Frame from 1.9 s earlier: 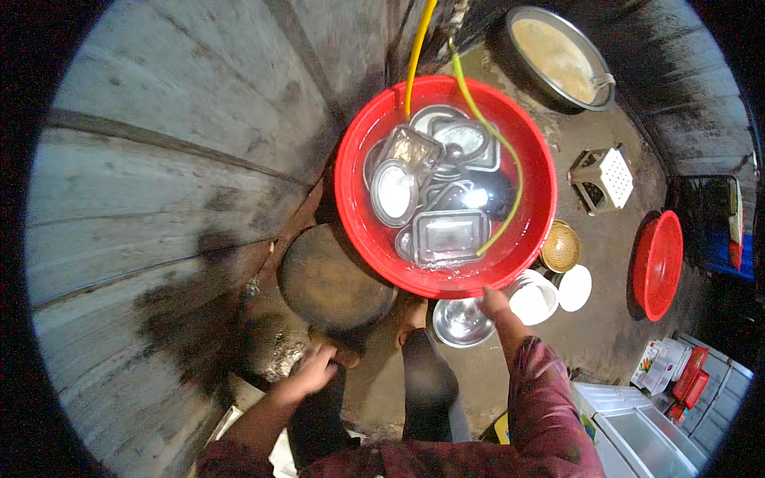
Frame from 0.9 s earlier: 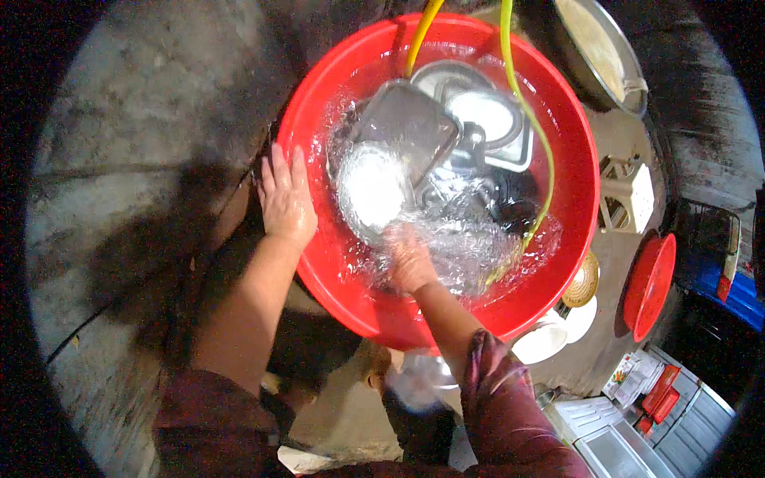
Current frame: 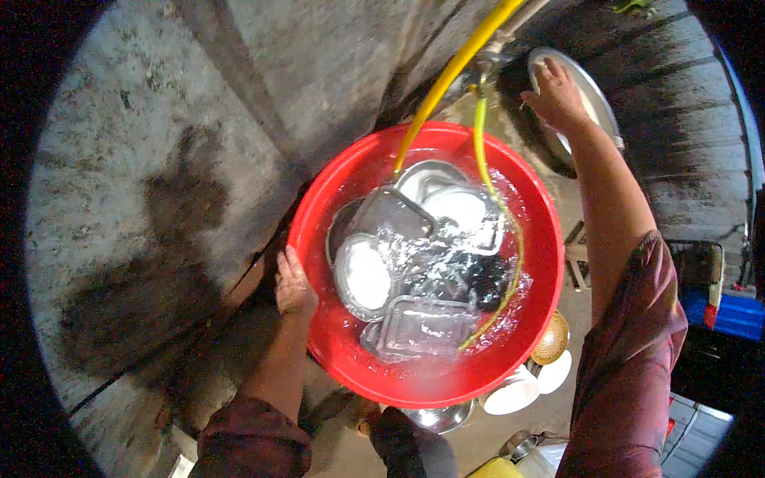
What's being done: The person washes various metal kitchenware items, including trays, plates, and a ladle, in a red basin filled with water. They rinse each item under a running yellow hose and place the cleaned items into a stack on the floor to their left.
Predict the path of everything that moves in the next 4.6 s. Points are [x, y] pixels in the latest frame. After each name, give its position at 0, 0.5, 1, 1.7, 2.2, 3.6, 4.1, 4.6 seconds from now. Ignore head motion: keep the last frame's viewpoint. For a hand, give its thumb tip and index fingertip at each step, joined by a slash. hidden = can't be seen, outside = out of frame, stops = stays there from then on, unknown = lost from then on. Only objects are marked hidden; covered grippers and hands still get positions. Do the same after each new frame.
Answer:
rectangular steel tray: [390, 222] [390, 222] [390, 222] [390, 222] [390, 222] [390, 222] [388, 227] [424, 301]
right hand: [528, 92]/[537, 64] [480, 67]/[487, 61] [455, 85]/[458, 75] [473, 91]/[456, 68] [496, 92]/[496, 79] [503, 115]/[508, 115] [421, 230]/[429, 218] [495, 260]/[494, 250]

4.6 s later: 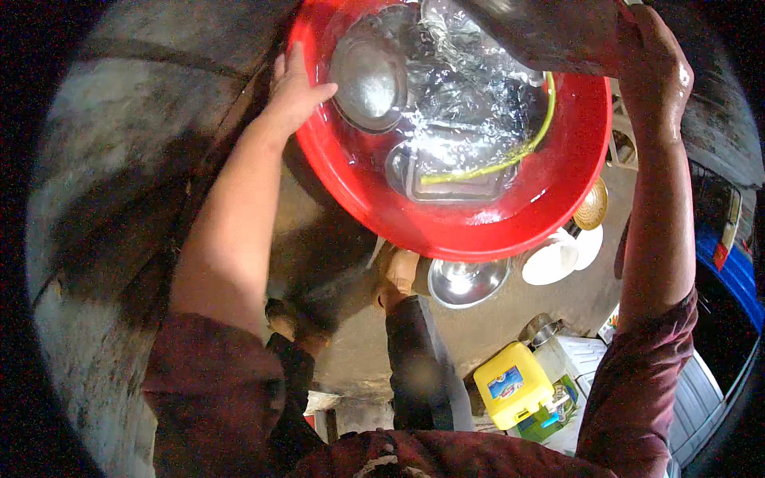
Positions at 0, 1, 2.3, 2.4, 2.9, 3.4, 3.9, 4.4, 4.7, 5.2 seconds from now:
rectangular steel tray: [552, 33] [276, 209] [264, 146] hidden hidden hidden hidden hidden hidden hidden
rectangular steel tray: [457, 165] [444, 154] [268, 217] [268, 217] [265, 209] [266, 206] [266, 210] [268, 257] [268, 257] [271, 284]
rectangular steel tray: [477, 118] [477, 118] [477, 118] [464, 123] [451, 133] [476, 105] [477, 84] [259, 165] [251, 211] [261, 216]
left hand: [323, 84]/[292, 40] [238, 227]/[233, 229] [226, 223]/[221, 221] [227, 227]/[223, 223] [229, 222]/[221, 220] [229, 224]/[221, 221] [227, 216]/[218, 212] [221, 204]/[220, 180] [227, 218]/[225, 213] [230, 225]/[219, 219]
right hand: [615, 29]/[617, 14] [448, 114]/[456, 108] [411, 140]/[402, 121] [402, 147]/[394, 135] [468, 135]/[473, 131] [430, 117]/[431, 113] [523, 106]/[524, 100] [301, 167]/[308, 153] [395, 89]/[397, 80] [435, 101]/[438, 98]

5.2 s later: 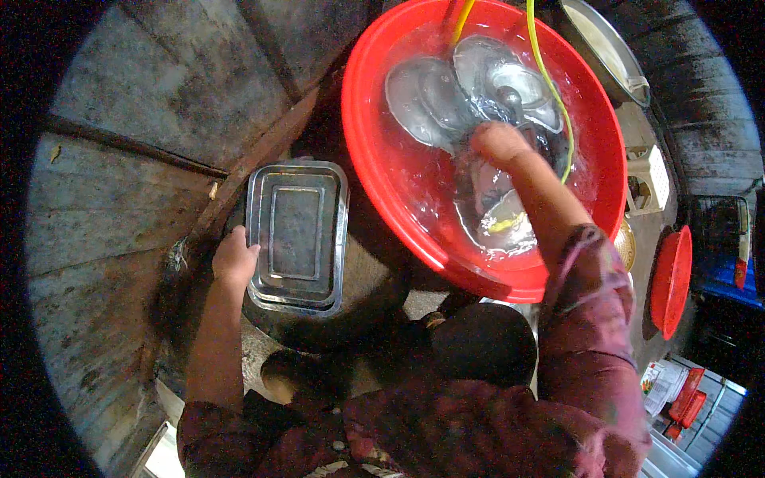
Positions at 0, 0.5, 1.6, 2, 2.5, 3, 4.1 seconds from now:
rectangular steel tray: [296, 233] [298, 234] [309, 173] hidden hidden hidden hidden
rectangular steel tray: [496, 185] [562, 98] [303, 248] [295, 246] stops
rectangular steel tray: [526, 102] [526, 102] [526, 102] [528, 96] [497, 102] [479, 148] [478, 161]
perforated steel ladle: [508, 98] [508, 98] [508, 98] [508, 98] [493, 113] [489, 144] [510, 138]
left hand: [256, 244]/[245, 236] [256, 229]/[247, 220] [260, 249]/[246, 226] [255, 254]/[241, 248] [256, 250]/[247, 244] [258, 239]/[246, 233] [257, 239]/[243, 233]
right hand: [483, 144]/[485, 144] [623, 102]/[624, 95] [490, 125]/[490, 108] [483, 126]/[484, 116] [477, 162]/[477, 162] [492, 201]/[495, 202] [517, 159]/[517, 159]

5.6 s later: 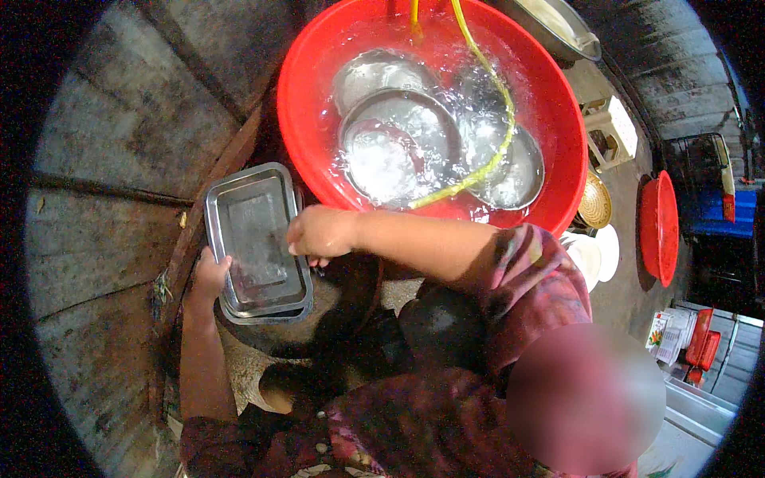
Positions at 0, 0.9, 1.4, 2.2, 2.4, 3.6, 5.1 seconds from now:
rectangular steel tray: [256, 241] [261, 250] [262, 252] [266, 250] [261, 252] [262, 254] [273, 282]
round steel pan: [399, 146] [401, 147] [395, 147] [403, 147] [395, 148] [428, 147] [337, 103]
left hand: [226, 258]/[216, 251] [227, 262]/[218, 253] [226, 261]/[218, 254] [228, 257]/[219, 248] [218, 254]/[209, 241] [231, 269]/[226, 266] [235, 145]/[250, 142]
right hand: [292, 248]/[294, 241] [428, 151]/[429, 152] [429, 160]/[437, 159] [431, 158]/[439, 157] [437, 146]/[446, 145] [482, 122]/[486, 124] [416, 104]/[418, 96]

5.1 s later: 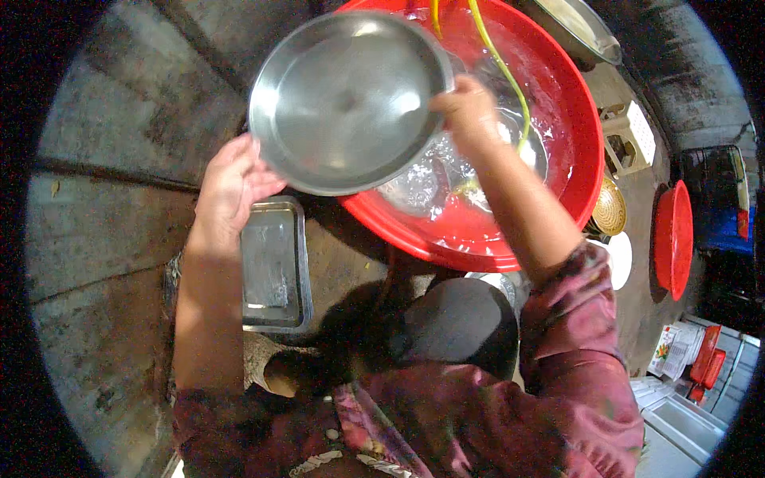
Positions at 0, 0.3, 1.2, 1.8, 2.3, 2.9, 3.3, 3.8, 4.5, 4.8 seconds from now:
round steel pan: [351, 103] [324, 146] [305, 161] [306, 159] hidden hidden hidden hidden hidden hidden
round steel pan with dark ring mark: hidden [436, 129] [472, 134] [486, 43] [307, 159] [309, 165] [316, 165] [313, 161] [306, 204] hidden
round steel pan: [508, 163] [508, 163] [508, 163] [508, 163] [508, 163] [494, 158] [502, 162] [561, 149] [356, 89] [306, 158]
left hand: [251, 139]/[266, 137] [257, 195]/[265, 193] [252, 222]/[258, 198] [241, 200]/[256, 192] [255, 212]/[257, 198] [257, 224]/[258, 207] [264, 225]/[263, 210] [259, 216]/[263, 200] [228, 197]/[253, 185] [248, 208]/[252, 200]
right hand: [433, 104]/[436, 95] [403, 140]/[404, 143] [505, 95]/[502, 91] [588, 18]/[586, 5] [433, 100]/[439, 106] [526, 176]/[531, 174] [548, 182]/[549, 183] [604, 130]/[609, 134] [461, 77]/[461, 72] [387, 105]/[390, 116]

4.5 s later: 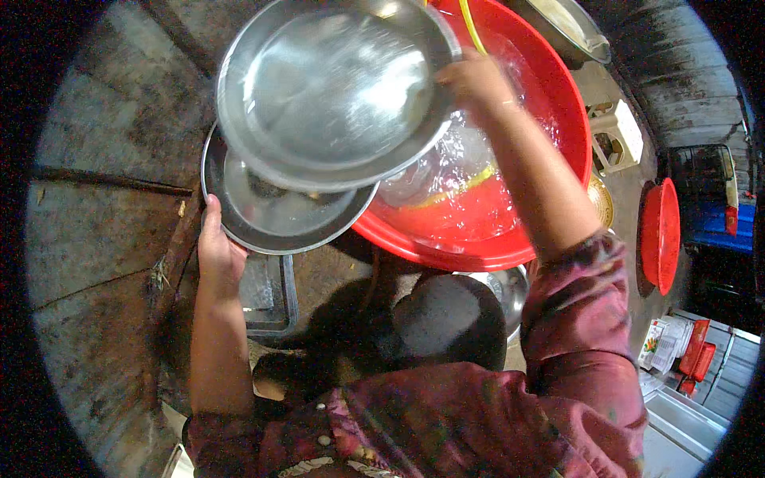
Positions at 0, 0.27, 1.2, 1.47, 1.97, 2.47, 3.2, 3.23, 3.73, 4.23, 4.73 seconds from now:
rectangular steel tray: [263, 290] [263, 290] [263, 290] [263, 290] [263, 290] [263, 290] [261, 263] [261, 263] [261, 262] [244, 252] [174, 299]
round steel pan: [337, 86] [287, 158] [292, 159] [289, 156] [281, 159] [273, 245] hidden hidden hidden hidden hidden
round steel pan: [403, 73] [403, 73] [401, 95] [394, 93] [458, 44] [278, 150] [465, 82] [489, 75] [601, 145] [584, 126] [549, 113]
left hand: [209, 197]/[235, 185] [229, 209]/[234, 201] [242, 223]/[238, 202] [242, 221]/[243, 200] [239, 215]/[240, 202] [210, 198]/[244, 186] [203, 254]/[195, 257] [205, 264]/[195, 266] [226, 274]/[222, 268] [207, 260]/[205, 247] [140, 294]/[141, 284]
right hand: [442, 75]/[443, 70] [368, 103]/[372, 114] [395, 138]/[398, 140] [422, 92]/[428, 90] [539, 17]/[528, 20] [344, 243]/[346, 229] [543, 100]/[535, 102] [559, 95]/[551, 98] [658, 134]/[660, 136] [637, 101]/[643, 104] [591, 56]/[604, 68]

